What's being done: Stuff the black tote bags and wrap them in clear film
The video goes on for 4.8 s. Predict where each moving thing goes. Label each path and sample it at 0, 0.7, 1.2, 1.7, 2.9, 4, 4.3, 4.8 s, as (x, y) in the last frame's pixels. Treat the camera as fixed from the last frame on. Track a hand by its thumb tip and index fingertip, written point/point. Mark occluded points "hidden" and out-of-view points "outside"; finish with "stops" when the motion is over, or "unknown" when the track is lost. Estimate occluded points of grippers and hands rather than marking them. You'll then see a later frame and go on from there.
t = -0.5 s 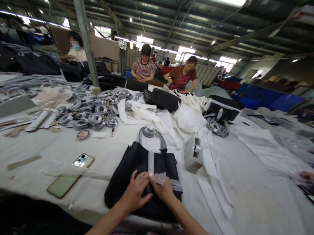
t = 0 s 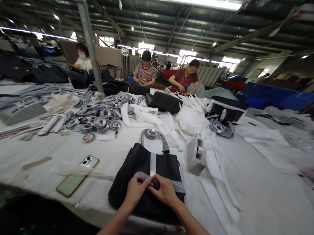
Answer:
clear film strip: (156, 181) (149, 178) (147, 179) (151, 178) (113, 167) (139, 174) (142, 176) (150, 179)
left hand: (149, 177)/(147, 179) (137, 170)/(133, 178) (133, 172)/(132, 175) (133, 171)/(132, 173) (105, 161)/(106, 162) (136, 164)/(137, 157) (145, 169)/(146, 163) (150, 175)/(149, 166)
right hand: (151, 186)/(153, 183) (156, 180)/(155, 182) (153, 181)/(150, 178) (145, 181)/(139, 172) (138, 184)/(133, 171) (140, 187)/(134, 173) (138, 191)/(133, 175) (151, 186)/(143, 188)

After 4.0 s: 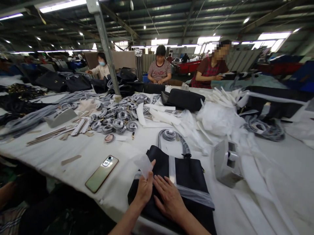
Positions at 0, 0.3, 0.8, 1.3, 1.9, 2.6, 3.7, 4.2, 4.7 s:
clear film strip: (157, 180) (162, 180) (172, 187) (173, 190) (176, 192) (177, 193) (169, 188) (172, 193) (169, 191)
left hand: (154, 171)/(155, 163) (164, 177)/(165, 169) (170, 185)/(168, 173) (173, 191)/(177, 180) (173, 195)/(178, 181) (174, 198)/(180, 183) (209, 228)/(208, 200) (204, 223)/(209, 204) (203, 222)/(212, 208)
right hand: (159, 196)/(152, 180) (157, 200)/(151, 182) (171, 198)/(162, 199) (184, 202)/(193, 188) (200, 196)/(198, 204) (205, 202)/(208, 205) (206, 196)/(207, 189) (216, 224)/(205, 205) (253, 174)/(248, 182)

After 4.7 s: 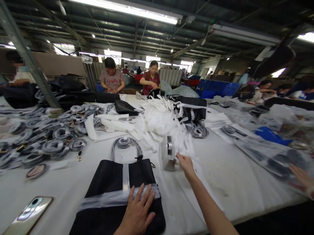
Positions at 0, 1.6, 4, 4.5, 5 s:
clear film strip: (120, 198) (117, 197) (18, 205) stops
white foam strip: hidden hidden (102, 135) (99, 131) (57, 172)
left hand: (151, 209)/(155, 192) (145, 196)/(149, 187) (93, 139)/(95, 136) (99, 138)/(97, 137) (48, 177)/(63, 163)
right hand: (177, 152)/(176, 159) (179, 174)/(187, 171) unknown

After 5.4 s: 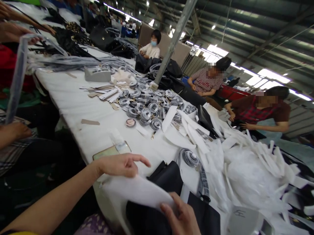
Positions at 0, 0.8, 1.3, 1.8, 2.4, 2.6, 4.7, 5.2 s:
black tote bag: (174, 199) (172, 190) (174, 197) (175, 199) (177, 212) (175, 209) (180, 226) (180, 226)
white foam strip: (140, 191) (141, 156) (158, 165) (156, 166) (166, 174) (165, 173) (169, 172) (169, 172)
left hand: (137, 174)/(149, 166) (141, 167)/(140, 158) (150, 183)/(144, 182) (148, 178)/(141, 182) (142, 192)/(142, 196) (143, 190)/(143, 193) (155, 196)/(165, 184) (166, 199)/(172, 187)
right hand: (164, 199)/(162, 200) (151, 194)/(148, 198) (152, 194)/(148, 198) (151, 195)/(149, 196) (153, 196)/(158, 190) (157, 195)/(165, 182) outside outside

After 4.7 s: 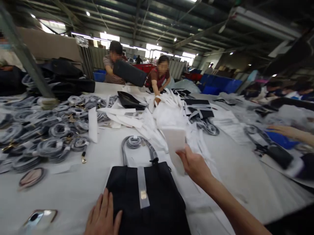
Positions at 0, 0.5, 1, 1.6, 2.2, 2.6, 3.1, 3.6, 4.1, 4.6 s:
black tote bag: (145, 201) (145, 201) (145, 200) (143, 208) (143, 202) (152, 199) (149, 198) (144, 193) (142, 194) (150, 194)
white foam strip: (176, 147) (187, 190) (197, 190) (175, 191) (177, 189) (179, 181) (179, 180) (176, 180) (167, 175) (171, 180)
left hand: (115, 210)/(114, 191) (124, 199)/(125, 182) (169, 201)/(173, 196) (165, 202)/(171, 197) (169, 203)/(177, 195) (172, 200)/(176, 196) (165, 190)/(173, 189) (157, 177)/(162, 180) (151, 175)/(158, 176) (180, 176)/(175, 171)
right hand: (177, 150)/(178, 150) (197, 212)/(197, 214) (197, 211)/(199, 218) (185, 223)/(184, 230) (192, 231)/(186, 225) (190, 198)/(186, 186) (181, 185)/(173, 190) (177, 186)/(172, 186) (172, 187)/(167, 183) (169, 187)/(165, 187)

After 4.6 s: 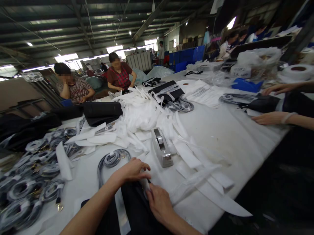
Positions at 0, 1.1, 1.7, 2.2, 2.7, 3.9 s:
black tote bag: (128, 210) outside outside outside stops
clear film strip: (194, 183) (194, 183) (194, 183) (187, 184) (189, 176) (128, 216)
white foam strip: (145, 184) (145, 181) (146, 193) stops
left hand: (151, 176)/(149, 171) (145, 187)/(145, 173) (158, 224)/(151, 200) (159, 229)/(156, 206) (158, 230)/(156, 208) (151, 218)/(145, 200)
right hand: (149, 190)/(147, 192) (150, 192)/(147, 183) (151, 195)/(146, 185) (182, 190)/(185, 190) (189, 175)/(191, 176) (102, 234)/outside

